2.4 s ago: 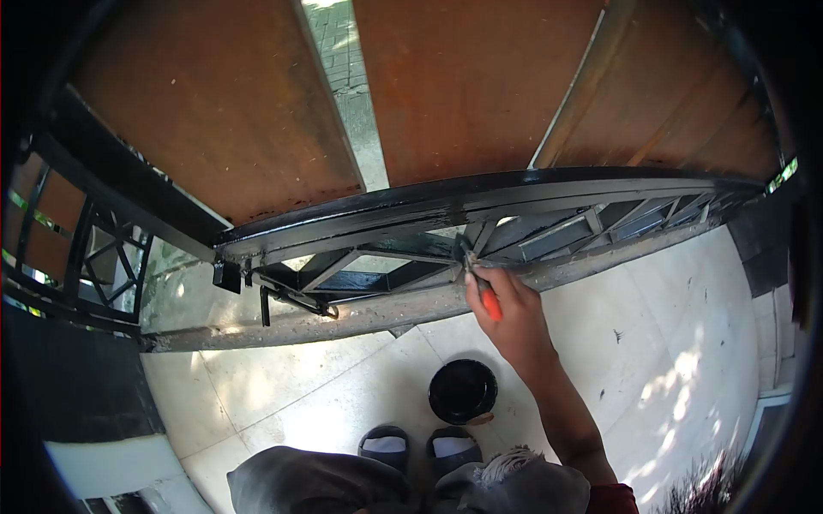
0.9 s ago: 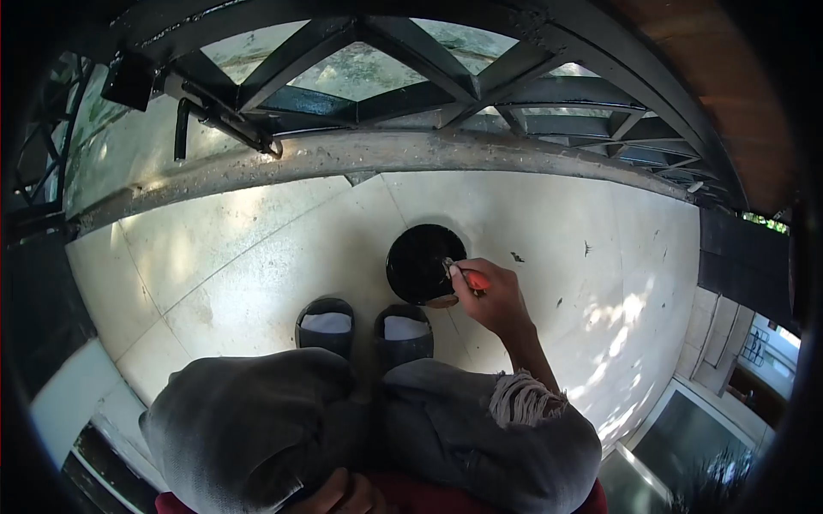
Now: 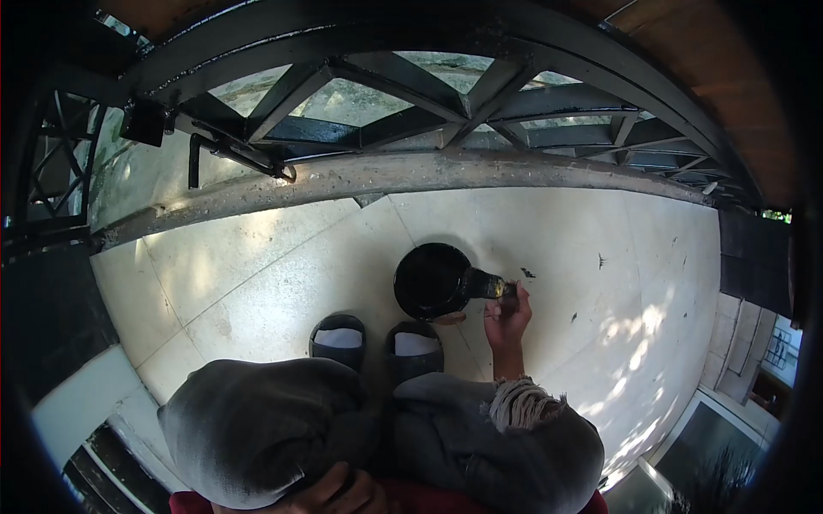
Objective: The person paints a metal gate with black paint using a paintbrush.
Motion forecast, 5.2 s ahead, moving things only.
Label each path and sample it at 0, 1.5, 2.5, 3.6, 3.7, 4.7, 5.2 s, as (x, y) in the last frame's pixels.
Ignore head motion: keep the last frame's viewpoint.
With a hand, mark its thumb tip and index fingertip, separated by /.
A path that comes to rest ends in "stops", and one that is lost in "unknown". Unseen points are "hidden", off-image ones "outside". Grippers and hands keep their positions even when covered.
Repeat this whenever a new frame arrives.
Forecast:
paintbrush with orange handle: (492, 288) (498, 160) (474, 139) (497, 134) (499, 134) (439, 155) (467, 142)
left hand: outside/(382, 509) (352, 513)/(385, 480) outside/(357, 478) unknown
right hand: (526, 280)/(513, 280) (491, 163)/(499, 153) (462, 135)/(484, 142) unknown

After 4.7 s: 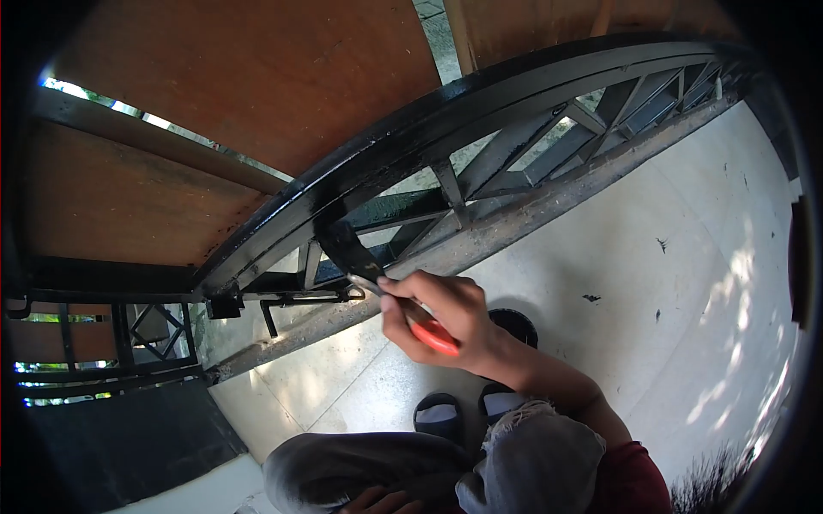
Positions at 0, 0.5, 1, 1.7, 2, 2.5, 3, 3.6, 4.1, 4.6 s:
paintbrush with orange handle: (383, 288) (404, 264) (416, 224) (413, 219) (456, 217) (411, 240) (388, 280) (397, 236) (381, 244) (392, 264)
left hand: outside/(438, 513) outside outside outside outside outside outside/(402, 506) (390, 511)/(397, 492) (390, 509)/(395, 488) (389, 505)/(395, 484)
right hand: (382, 291)/(394, 285) (399, 276)/(402, 259) (433, 214)/(421, 223) (438, 207)/(428, 216) (472, 208)/(467, 217) (423, 264)/(414, 259) (408, 313)/(381, 294) (413, 267)/(398, 264) (409, 283)/(383, 270) (415, 299)/(390, 294)

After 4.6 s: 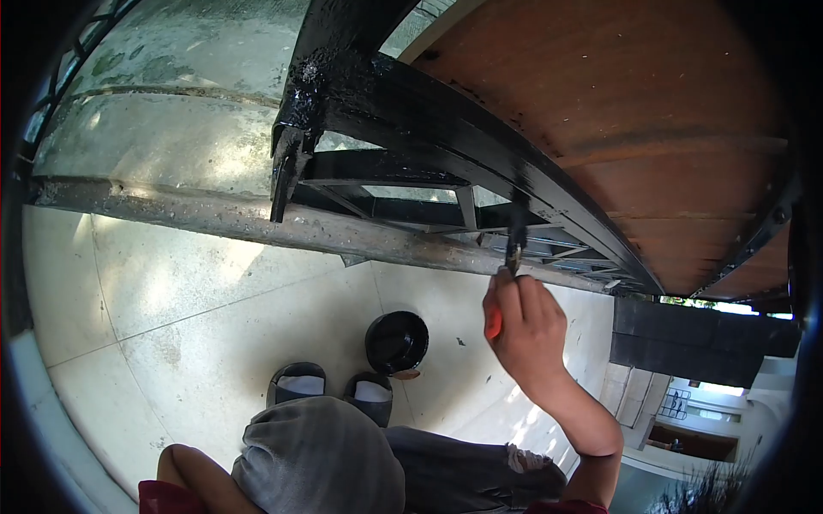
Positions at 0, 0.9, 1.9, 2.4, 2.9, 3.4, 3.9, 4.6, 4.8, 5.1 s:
paintbrush with orange handle: (511, 265) (509, 238) (492, 257) (495, 249) (494, 263) (520, 262) (524, 262) (508, 355) (505, 346) (503, 340)
left hand: (361, 496)/(382, 470) (360, 497)/(379, 471) (358, 500)/(378, 475) (358, 503)/(378, 479) (357, 505)/(376, 482) (358, 508)/(379, 485) (353, 511)/(375, 490) outside/(375, 495) outside/(373, 496) outside
right hand: (494, 296)/(499, 285) (493, 247)/(502, 250) (487, 254)/(495, 252) (489, 246)/(497, 244) (492, 265)/(500, 262) (501, 307)/(507, 290) (511, 299)/(510, 295) (508, 371)/(513, 355) (510, 362)/(513, 345) (500, 355)/(507, 339)

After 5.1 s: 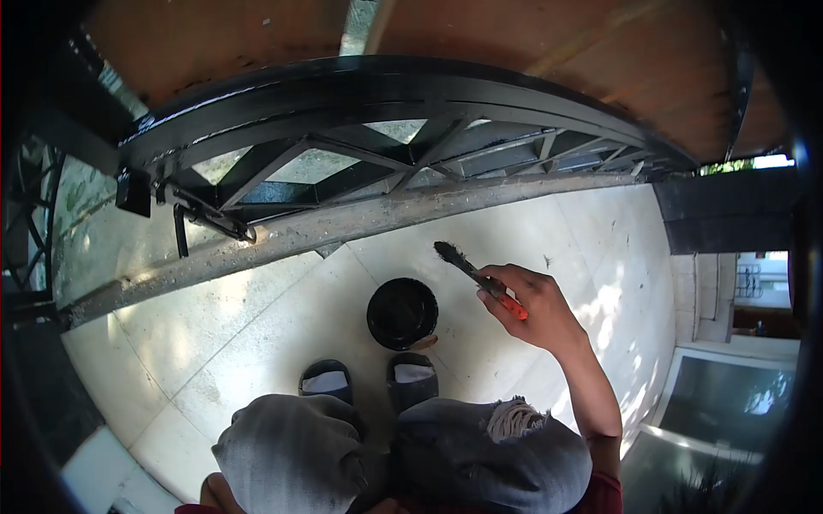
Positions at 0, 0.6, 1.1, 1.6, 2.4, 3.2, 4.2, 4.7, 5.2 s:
paintbrush with orange handle: (481, 279) (451, 244) (512, 217) (511, 202) (519, 197) (529, 178) (510, 167) (498, 185) (518, 183)
left hand: outside/(383, 504) outside outside/(456, 489) outside/(464, 483) (489, 512)/(490, 452) (523, 499)/(510, 439) (524, 511)/(506, 460) outside/(503, 469) (522, 513)/(496, 471)
right hand: (484, 297)/(485, 276) (444, 267)/(461, 247) (511, 222)/(516, 213) (516, 211)/(514, 198) (523, 199)/(518, 196) (539, 177)/(524, 177) (523, 167)/(509, 172) (509, 180)/(501, 189) (524, 175)/(517, 187)

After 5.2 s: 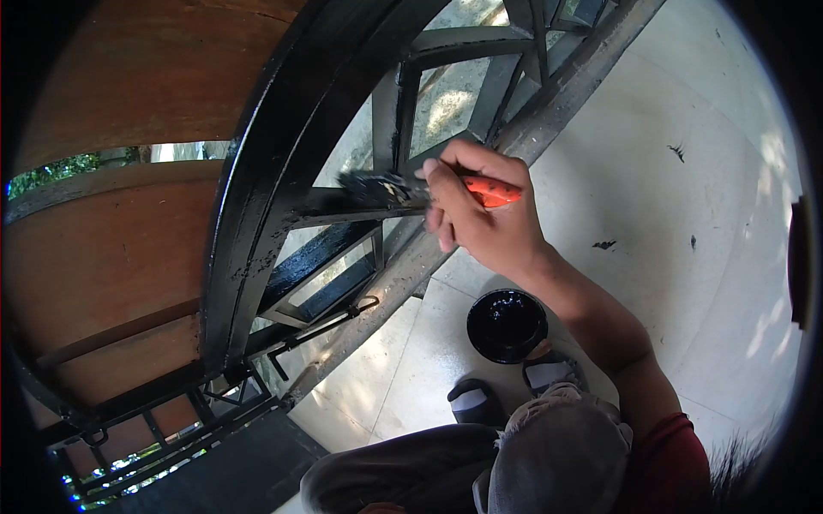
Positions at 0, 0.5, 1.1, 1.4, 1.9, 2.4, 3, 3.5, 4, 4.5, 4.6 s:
paintbrush with orange handle: (427, 194) (401, 197) (391, 195) (391, 198) (373, 208) (384, 226) (572, 282) (698, 324) (582, 184) (529, 212) (528, 209)
round black paint can: (507, 326) (507, 326) (507, 326) (507, 326) (507, 326) (507, 326) (507, 326) (520, 250) (530, 224) stops
left hand: outside outside outside outside outside outside (446, 352)/(478, 349) (476, 281)/(504, 272) (488, 278)/(495, 276) (501, 351)/(498, 351) (521, 347)/(515, 345)
right hand: (427, 173)/(432, 199) (392, 178)/(412, 198) (392, 177)/(413, 191) (389, 183)/(409, 196) (364, 183)/(392, 198) (380, 207)/(406, 231) (590, 291)/(591, 277) (708, 338)/(711, 321) (586, 191)/(580, 172) (534, 210)/(525, 195) (535, 210)/(526, 195)

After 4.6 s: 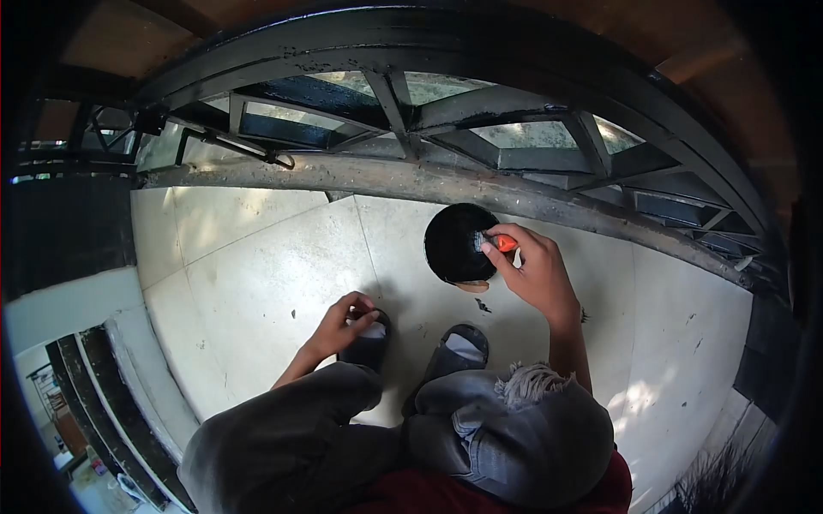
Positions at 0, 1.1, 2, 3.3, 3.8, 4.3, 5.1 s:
paintbrush with orange handle: (486, 242) (497, 277) (493, 261) (489, 284) (491, 271) (485, 272) (518, 228)
left hand: (370, 311)/(366, 305) (396, 296)/(391, 293) (404, 319)/(402, 309) outside/(345, 510) (194, 489)/(207, 448) (337, 377)/(344, 354) (401, 315)/(393, 308)
right hand: (489, 247)/(494, 233) (494, 277)/(501, 266) (501, 265)/(509, 257) (490, 285)/(498, 275) (499, 278)/(505, 270) (490, 278)/(498, 269) (538, 243)/(543, 229)

